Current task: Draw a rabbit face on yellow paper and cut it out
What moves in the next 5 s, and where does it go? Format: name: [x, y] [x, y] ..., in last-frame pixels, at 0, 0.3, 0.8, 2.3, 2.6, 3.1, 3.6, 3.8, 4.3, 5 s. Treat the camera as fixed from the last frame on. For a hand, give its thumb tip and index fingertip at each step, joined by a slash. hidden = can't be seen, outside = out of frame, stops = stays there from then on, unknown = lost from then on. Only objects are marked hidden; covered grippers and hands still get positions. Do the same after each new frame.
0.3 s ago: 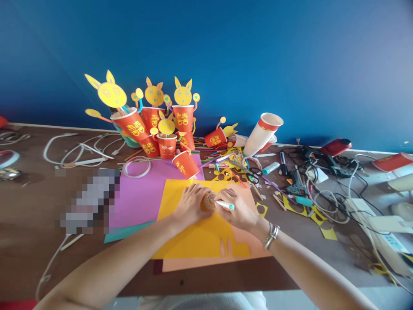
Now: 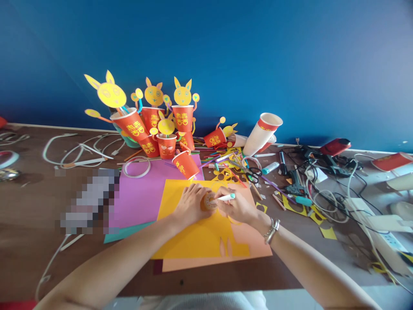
white marker with green end: [225, 198] [231, 184] [223, 197] [225, 194] [225, 194] [225, 194] [225, 195] [225, 195] [225, 195] [229, 210]
yellow paper sheet: [199, 224] [199, 224] [198, 224] [198, 213] stops
peach paper sheet: [250, 240] [250, 240] [250, 241] [222, 248] stops
left hand: [210, 209]/[211, 195] [210, 210]/[211, 195] [212, 217]/[213, 201] [210, 213]/[208, 196] [214, 216]/[209, 196] [212, 213]/[207, 196] [215, 217]/[208, 197] [216, 218]/[208, 197] [215, 214]/[213, 195] [214, 213]/[214, 199]
right hand: [218, 201]/[218, 203] [225, 184]/[224, 186] [226, 204]/[213, 193] [230, 203]/[215, 188] [230, 204]/[215, 188] [231, 204]/[215, 188] [231, 205]/[215, 188] [232, 206]/[214, 188] [229, 203]/[214, 187] [221, 208]/[220, 210]

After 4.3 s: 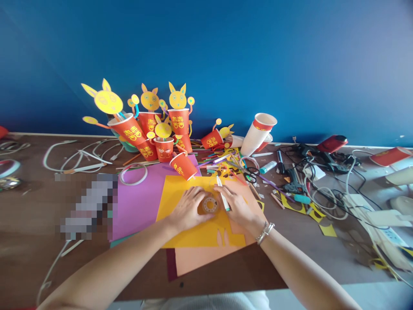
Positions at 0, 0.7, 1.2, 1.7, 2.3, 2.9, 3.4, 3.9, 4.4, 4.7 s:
white marker with green end: [223, 195] [227, 211] [222, 216] [222, 213] [221, 192] [209, 188] [202, 199] [217, 186] [220, 215] [219, 217]
left hand: [213, 215]/[212, 196] [213, 214]/[212, 200] [213, 214]/[211, 200] [212, 214]/[211, 200] [212, 215]/[211, 201] [213, 215]/[207, 202] [208, 211]/[204, 203] [212, 216]/[207, 201] stops
right hand: [228, 204]/[212, 188] [219, 209]/[218, 211] [217, 211]/[215, 215] [216, 210]/[215, 214] [215, 196]/[218, 199] [210, 196]/[216, 196] [203, 203]/[208, 204] [213, 195]/[216, 199] [213, 214]/[212, 213] [213, 214]/[213, 213]

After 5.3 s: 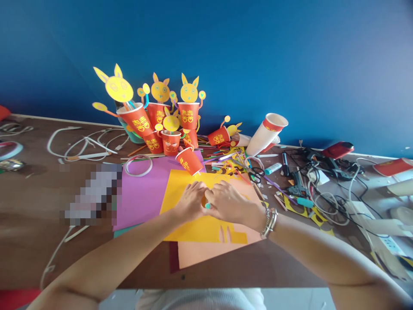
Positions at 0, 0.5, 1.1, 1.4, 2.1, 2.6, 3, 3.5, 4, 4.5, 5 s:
white marker with green end: [209, 206] [216, 180] [235, 175] [236, 168] [239, 166] [248, 175] [248, 178] [245, 183] [245, 185] [246, 185] [236, 191]
small clear tape roll: [205, 201] [212, 201] [210, 196] [203, 190] [203, 185] stops
yellow paper sheet: [201, 211] [201, 211] [201, 211] [201, 211] [201, 211] [198, 205] [198, 201] [198, 199] stops
left hand: [210, 206]/[208, 200] [217, 213]/[212, 197] [210, 201]/[210, 188] [200, 192]/[201, 176] [200, 192]/[206, 182] [213, 211]/[212, 213] [212, 208]/[217, 205] [213, 212]/[217, 211] [217, 229]/[218, 210] [210, 226]/[209, 220] [214, 226]/[211, 220]
right hand: [205, 207]/[210, 200] [215, 189]/[221, 194] [231, 180]/[225, 171] [238, 184]/[230, 175] [237, 182]/[230, 172] [250, 171]/[244, 171] [246, 171]/[242, 177] [236, 177]/[231, 177] [237, 178]/[229, 181] [238, 177]/[230, 179] [229, 185]/[222, 185]

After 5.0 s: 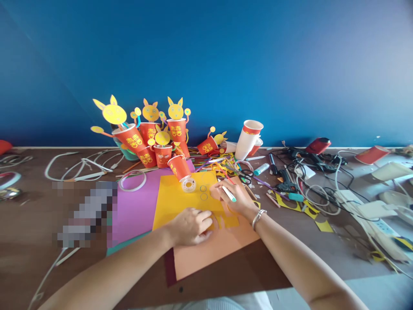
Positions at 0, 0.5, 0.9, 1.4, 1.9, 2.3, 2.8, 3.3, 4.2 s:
white marker with green end: [228, 193] [228, 193] [228, 192] [227, 193] [219, 188] [216, 181] [239, 162] [256, 182] [231, 201]
yellow paper sheet: [190, 205] [190, 206] [192, 209] [194, 213] [193, 214] [190, 216] [202, 171] [216, 174] [217, 174]
red paper cup with gold print: [179, 168] [179, 168] [179, 168] [182, 168] [177, 172] [169, 171] [154, 171] [164, 180] [159, 186]
right hand: [219, 188]/[215, 189] [219, 187]/[214, 188] [219, 186]/[216, 188] [219, 188]/[215, 188] [214, 191]/[212, 180] [216, 185]/[209, 174] [231, 158]/[229, 148] [248, 175]/[254, 172] [221, 200]/[220, 206]

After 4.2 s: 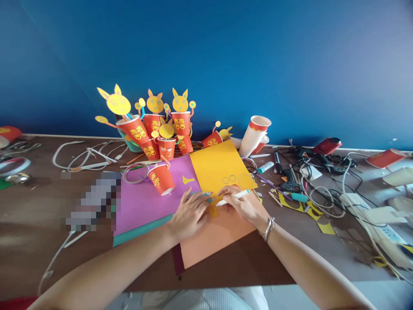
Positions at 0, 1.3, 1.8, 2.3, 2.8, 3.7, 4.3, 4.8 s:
white marker with green end: [233, 197] [232, 206] [231, 205] [230, 204] stops
right hand: [222, 196]/[221, 202] [221, 206]/[228, 209] [221, 206]/[227, 208] [218, 204]/[225, 207] [218, 202]/[225, 205] stops

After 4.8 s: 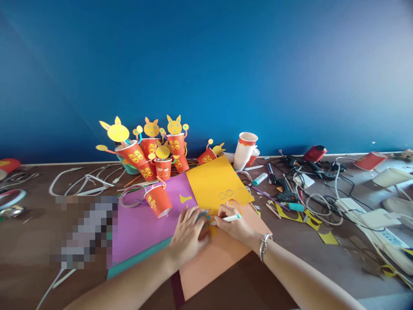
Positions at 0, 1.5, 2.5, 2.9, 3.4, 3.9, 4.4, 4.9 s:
right hand: [217, 218]/[223, 222] [222, 220]/[228, 221] [224, 223]/[229, 224] [223, 223]/[228, 225] [222, 224]/[227, 225] [221, 223]/[225, 224] [219, 221]/[225, 223] [223, 223]/[227, 224]

